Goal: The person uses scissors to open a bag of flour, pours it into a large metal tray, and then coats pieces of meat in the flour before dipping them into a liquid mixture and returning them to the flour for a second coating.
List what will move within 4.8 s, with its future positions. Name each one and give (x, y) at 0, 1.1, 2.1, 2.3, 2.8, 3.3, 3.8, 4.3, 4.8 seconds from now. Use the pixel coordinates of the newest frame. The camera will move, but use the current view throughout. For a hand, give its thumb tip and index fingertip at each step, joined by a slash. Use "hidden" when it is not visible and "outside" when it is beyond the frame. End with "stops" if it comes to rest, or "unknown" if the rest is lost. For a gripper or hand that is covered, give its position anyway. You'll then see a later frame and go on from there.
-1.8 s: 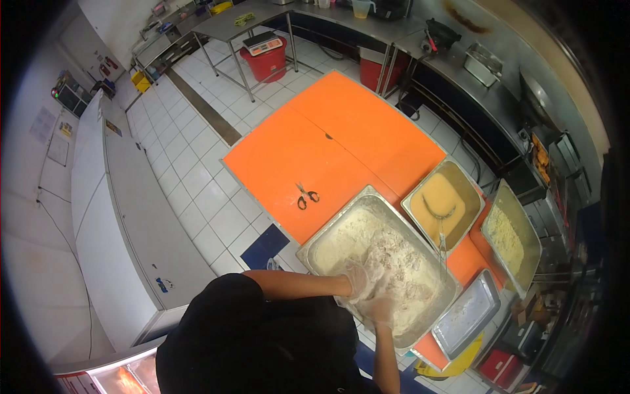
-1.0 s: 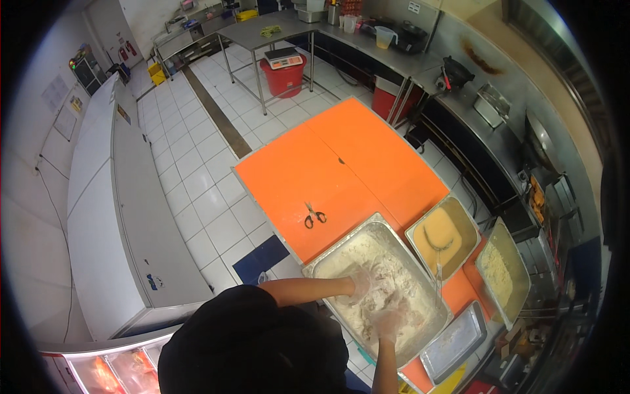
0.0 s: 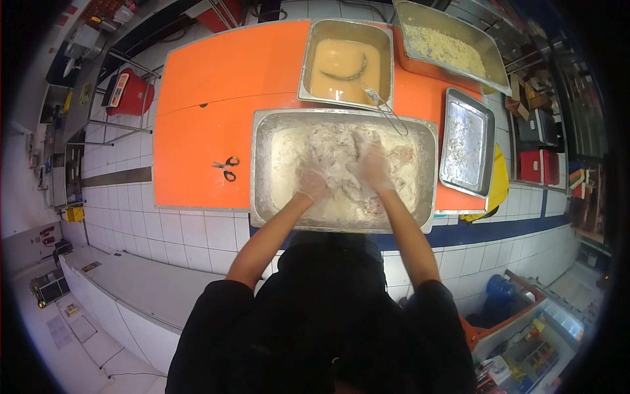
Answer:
flour-coated meat pieces: (344, 165) (345, 152) (342, 167) (341, 170) (344, 173) (338, 177) (335, 183) (349, 169) (338, 173)
left hand: (339, 179)/(334, 151) (333, 153)/(330, 141) (325, 198)/(329, 169) (314, 207)/(321, 183) (319, 185)/(318, 172) (335, 146)/(333, 143) (335, 181)/(322, 160) (345, 164)/(341, 151) (332, 203)/(340, 177)
right hand: (351, 155)/(357, 136) (353, 157)/(362, 145) (357, 193)/(364, 174) (364, 205)/(371, 187) (369, 190)/(372, 175) (345, 158)/(356, 156) (333, 193)/(348, 170) (363, 164)/(368, 163) (355, 203)/(359, 179)

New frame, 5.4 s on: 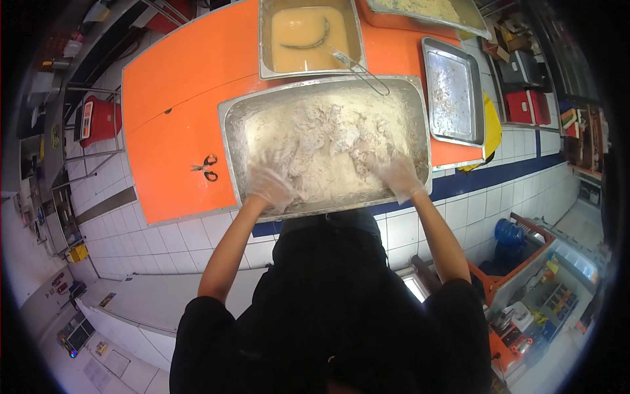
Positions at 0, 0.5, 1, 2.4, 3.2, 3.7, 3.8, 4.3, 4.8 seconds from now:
flour-coated meat pieces: (337, 141) (340, 131) (323, 140) (335, 137) (341, 138) (348, 136) (347, 134) (340, 131) (327, 151)
left hand: (304, 182)/(297, 146) (318, 150)/(315, 142) (314, 177)/(284, 142) (321, 165)/(309, 136) (298, 190)/(303, 162) (323, 161)/(319, 152) (319, 159)/(314, 149) (324, 134)/(323, 117) (312, 181)/(319, 154)
right hand: (377, 166)/(383, 145) (357, 145)/(363, 144) (337, 141)/(339, 99) (341, 155)/(352, 122) (352, 179)/(357, 150) (393, 157)/(397, 146) (393, 156)/(399, 145) (347, 136)/(358, 122) (329, 169)/(343, 145)

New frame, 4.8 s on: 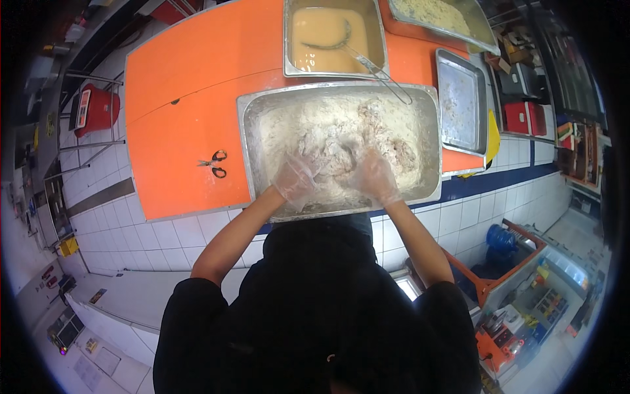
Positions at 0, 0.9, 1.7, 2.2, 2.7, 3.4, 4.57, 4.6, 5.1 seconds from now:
flour-coated meat pieces: (341, 153) (342, 146) (355, 145) (358, 138) (359, 135) (345, 139) (356, 142) (358, 145) (359, 153)
left hand: (324, 182)/(332, 155) (316, 154)/(302, 132) (307, 170)/(306, 150) (341, 172)/(335, 154) (355, 175)/(350, 166) (321, 168)/(300, 136) (323, 166)/(325, 156) (332, 172)/(335, 158) (355, 149)/(354, 130)
right hand: (343, 170)/(357, 148) (366, 127)/(377, 110) (386, 171)/(391, 137) (373, 167)/(384, 153) (378, 165)/(393, 138) (369, 149)/(381, 113) (380, 172)/(383, 151) (381, 174)/(383, 153) (375, 157)/(377, 148)

